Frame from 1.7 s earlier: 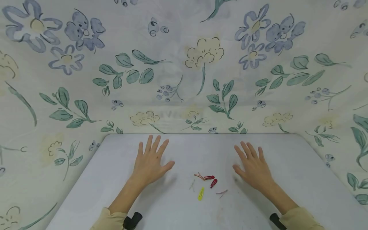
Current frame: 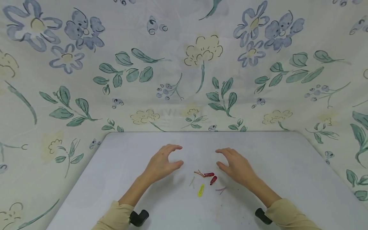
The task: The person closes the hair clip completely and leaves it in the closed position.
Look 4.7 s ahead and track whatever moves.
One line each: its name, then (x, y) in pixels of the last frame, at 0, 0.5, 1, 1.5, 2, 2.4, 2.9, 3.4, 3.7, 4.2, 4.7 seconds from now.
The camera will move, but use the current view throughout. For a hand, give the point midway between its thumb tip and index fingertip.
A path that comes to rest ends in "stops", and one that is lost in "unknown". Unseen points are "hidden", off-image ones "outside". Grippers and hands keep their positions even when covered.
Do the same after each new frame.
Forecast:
left hand: (173, 154) (173, 155) (176, 157) (181, 163) (187, 168) (189, 170) (189, 172) (187, 173) (187, 171) (187, 170) (186, 167)
right hand: (207, 157) (199, 162) (197, 167) (195, 170) (194, 173) (193, 173) (193, 173) (194, 174) (194, 173) (193, 172) (192, 167)

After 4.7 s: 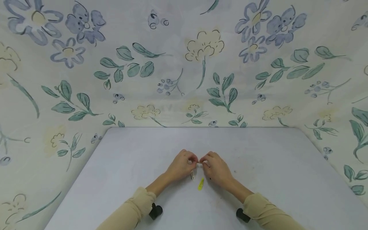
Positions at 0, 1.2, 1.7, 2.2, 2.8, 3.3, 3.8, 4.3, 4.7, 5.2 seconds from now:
orange snap hair clip: (199, 162) (200, 154) (201, 150) (202, 149) (203, 151) (202, 152) (201, 152) (200, 151) (200, 149) (199, 144)
left hand: (187, 162) (188, 154) (189, 149) (190, 148) (191, 151) (191, 151) (190, 151) (189, 151) (188, 149) (186, 144)
right hand: (192, 163) (194, 155) (195, 150) (196, 149) (197, 151) (196, 151) (195, 149) (193, 150) (193, 149) (191, 144)

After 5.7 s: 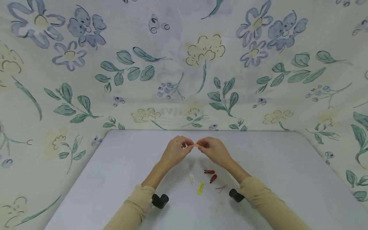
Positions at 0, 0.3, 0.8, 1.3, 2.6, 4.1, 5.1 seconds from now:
orange snap hair clip: (195, 145) (195, 148) (194, 152) (192, 156) (193, 160) stops
left hand: (183, 146) (184, 148) (182, 152) (182, 156) (182, 159) (185, 158) (198, 170)
right hand: (189, 146) (188, 149) (187, 153) (186, 156) (186, 159) (197, 157) (210, 169)

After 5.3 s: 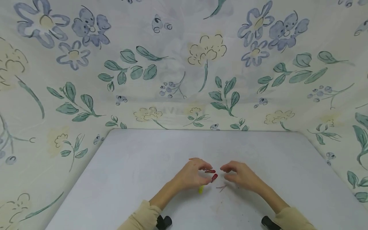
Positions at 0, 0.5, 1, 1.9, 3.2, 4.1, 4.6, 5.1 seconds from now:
pink snap hair clip: (222, 187) (222, 187) (222, 187) (221, 186) (221, 181) (217, 174) (209, 169) (203, 162)
left hand: (202, 173) (208, 182) (209, 185) (208, 186) (208, 182) (204, 174) (197, 168) (191, 161)
right hand: (213, 172) (215, 178) (216, 183) (215, 183) (215, 179) (210, 173) (202, 167) (196, 162)

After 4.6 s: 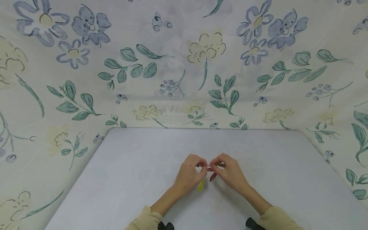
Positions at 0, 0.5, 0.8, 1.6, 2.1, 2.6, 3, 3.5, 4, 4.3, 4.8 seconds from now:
pink snap hair clip: (209, 167) (203, 160) (201, 159) (197, 160) (198, 159) (197, 159) (197, 160) (198, 160) (200, 158) (203, 155) (205, 150)
left hand: (197, 166) (191, 159) (188, 158) (185, 159) (186, 159) (186, 160) (186, 160) (187, 161) (188, 157) (190, 155) (193, 150)
right hand: (202, 165) (196, 160) (194, 159) (191, 159) (191, 159) (190, 159) (190, 159) (190, 161) (193, 158) (195, 156) (197, 150)

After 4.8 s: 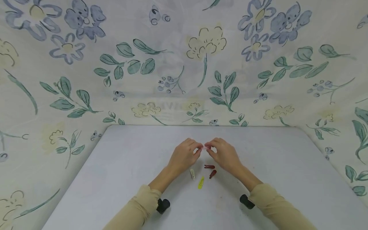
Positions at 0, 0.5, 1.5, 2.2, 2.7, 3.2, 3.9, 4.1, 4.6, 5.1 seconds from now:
pink snap hair clip: (205, 148) (208, 147) (210, 153) stops
left hand: (192, 148) (195, 147) (198, 153) (197, 153) (197, 152) (196, 153) (194, 153) (194, 155) (197, 163) (197, 167)
right hand: (197, 148) (199, 147) (202, 153) (202, 154) (202, 154) (202, 153) (201, 155) (202, 156) (200, 162) (201, 166)

